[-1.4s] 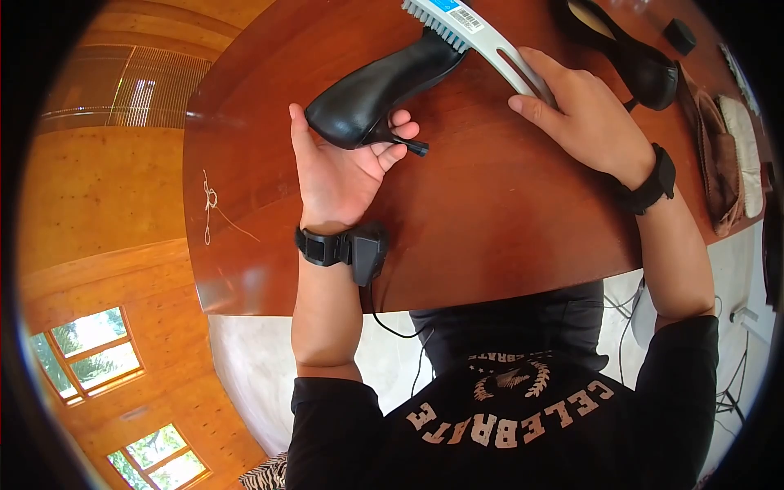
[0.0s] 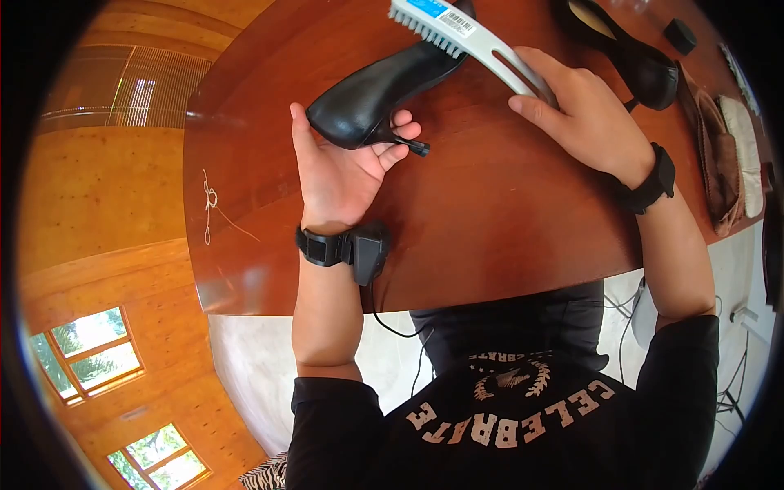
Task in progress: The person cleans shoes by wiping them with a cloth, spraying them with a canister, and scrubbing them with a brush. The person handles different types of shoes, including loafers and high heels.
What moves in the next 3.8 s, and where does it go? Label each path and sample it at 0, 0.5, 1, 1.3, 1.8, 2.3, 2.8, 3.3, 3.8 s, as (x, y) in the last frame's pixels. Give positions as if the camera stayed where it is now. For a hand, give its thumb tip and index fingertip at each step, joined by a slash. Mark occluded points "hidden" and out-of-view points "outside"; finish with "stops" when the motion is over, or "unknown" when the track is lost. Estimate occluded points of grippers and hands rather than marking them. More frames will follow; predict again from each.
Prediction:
black high-heeled shoe: (380, 86) (380, 86) (380, 87) (380, 86) (379, 87) (372, 84) stops
white and blue shoe brush: (475, 43) (468, 49) (468, 45) (474, 43) (458, 54) (471, 50) (484, 39) (492, 37) (482, 37)
left hand: (285, 108)/(380, 87) (285, 108)/(381, 88) (283, 108)/(382, 87) (284, 107)/(382, 87) (283, 108)/(380, 88) (283, 110)/(366, 84) (280, 112)/(358, 84) stops
right hand: (516, 103)/(512, 64) (513, 108)/(506, 64) (513, 100)/(510, 64) (513, 98)/(517, 72) (510, 112)/(504, 66) (516, 102)/(517, 75) (521, 97)/(521, 68) (521, 89)/(531, 73) (521, 91)/(528, 73)

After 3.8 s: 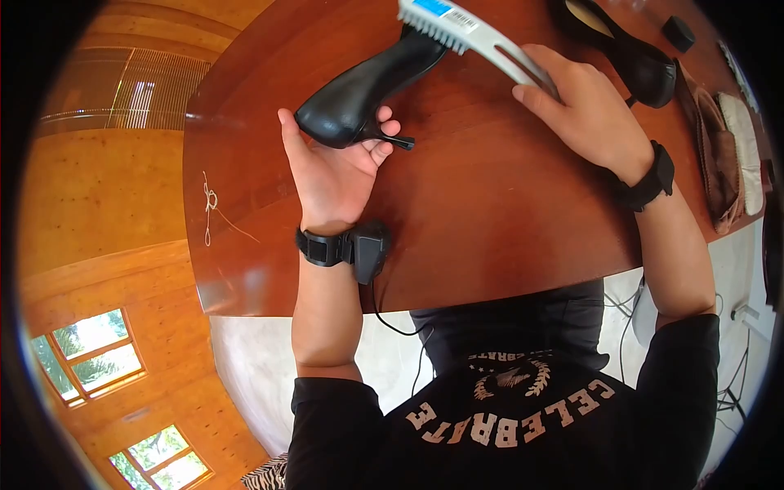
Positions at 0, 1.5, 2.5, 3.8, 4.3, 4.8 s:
black high-heeled shoe: (366, 85) (378, 93) (417, 114) (420, 123) (421, 114) (418, 112)
white and blue shoe brush: (480, 37) (464, 50) (473, 44) (454, 68) (481, 36) (464, 46)
left hand: (276, 113)/(357, 85) (300, 110)/(361, 93) (445, 195)/(392, 94) (449, 204)/(394, 101) (450, 208)/(378, 109) (447, 205)/(372, 114)
right hand: (519, 90)/(526, 72) (514, 86)/(510, 63) (528, 79)/(511, 39) (515, 101)/(497, 52) (513, 90)/(517, 53) (514, 98)/(510, 55)

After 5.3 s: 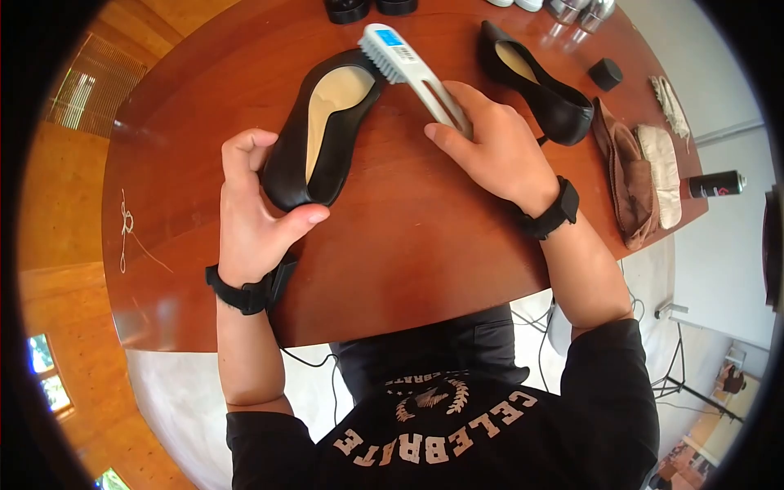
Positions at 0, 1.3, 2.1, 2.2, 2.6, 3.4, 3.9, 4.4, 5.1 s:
black high-heeled shoe: (325, 129) (275, 105) stops
black high-heeled shoe: (537, 85) (537, 85) (537, 85) (537, 85) (537, 85) (426, 95) (410, 105) (416, 109) (439, 116)
white and blue shoe brush: (414, 73) (391, 108) (426, 5) outside (691, 21) outside (500, 39) (490, 38) (510, 28)
left hand: (336, 211)/(268, 134) (218, 134)/(248, 125) (196, 157)/(186, 130) (232, 148)/(217, 110) (565, 151)/(533, 61) (408, 131)/(394, 109) (386, 151)/(364, 109) (400, 168)/(375, 120) (415, 187)/(401, 110)
right hand: (432, 129)/(444, 96) (431, 147)/(435, 122) (527, 135)/(514, 92) (560, 137)/(533, 85) (719, 142)/(699, 69) (603, 80)/(580, 47) (558, 105)/(545, 78) (546, 91)/(538, 78) (553, 62)/(530, 75)

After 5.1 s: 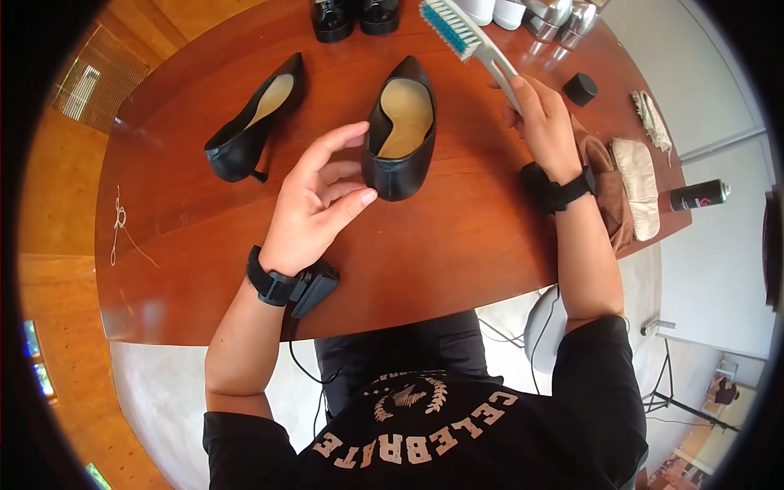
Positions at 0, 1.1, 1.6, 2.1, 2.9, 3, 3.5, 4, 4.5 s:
black high-heeled shoe: (401, 130) (417, 124) (413, 118) stops
white and blue shoe brush: (478, 47) (646, 96) (672, 186) (663, 178) stops
left hand: (374, 194)/(363, 125) (390, 197)/(387, 191) (340, 145)/(339, 168) (286, 129)/(283, 177) unknown
right hand: (514, 77)/(494, 90) (680, 136)/(660, 126) (693, 196)/(684, 197) (676, 198)/(682, 197) unknown

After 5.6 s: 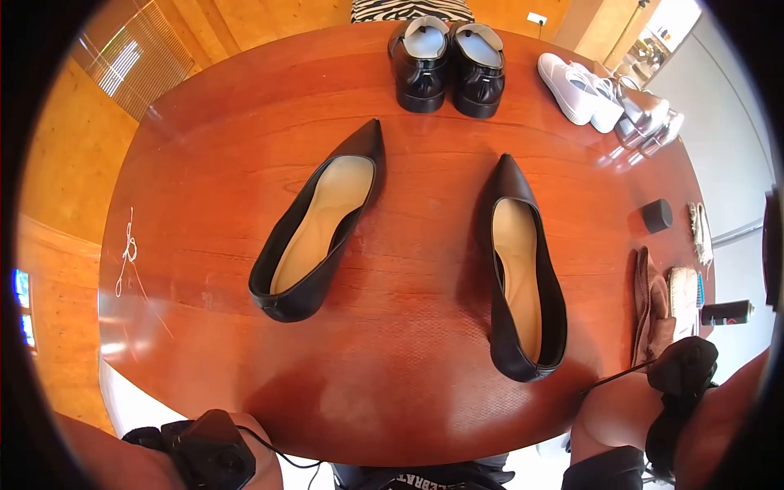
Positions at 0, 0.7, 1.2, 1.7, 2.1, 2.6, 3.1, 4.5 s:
left hand: outside/(110, 463) outside/(125, 482) outside/(134, 487) outside/(133, 488) unknown

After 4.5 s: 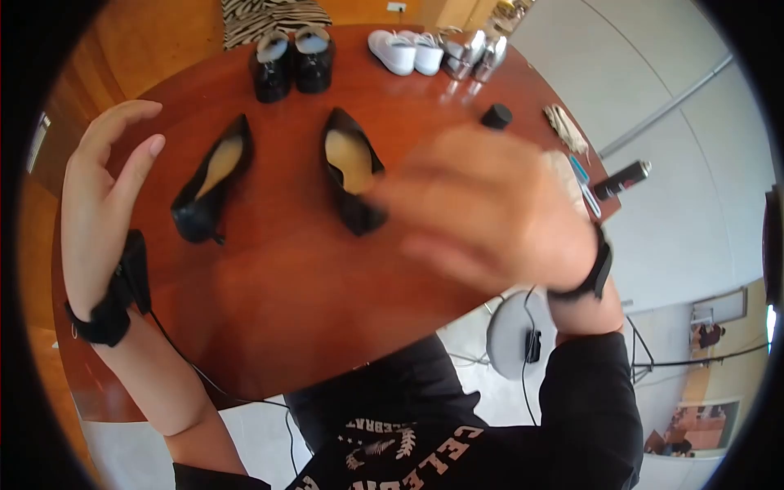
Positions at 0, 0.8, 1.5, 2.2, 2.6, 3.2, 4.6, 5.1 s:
brown cloth: (511, 179) (511, 179) (503, 196) (498, 199) (497, 197) (507, 196) (520, 257) (520, 257)
left hand: (147, 140)/(145, 114) (207, 169)/(202, 137) (216, 182)/(215, 155) (101, 94)/(96, 80) unknown
right hand: (432, 220)/(398, 182) (506, 235)/(509, 197) (512, 232)/(523, 201) (510, 229)/(522, 213) (510, 231)/(521, 212) (510, 233)/(522, 213) (553, 188)/(565, 143) unknown

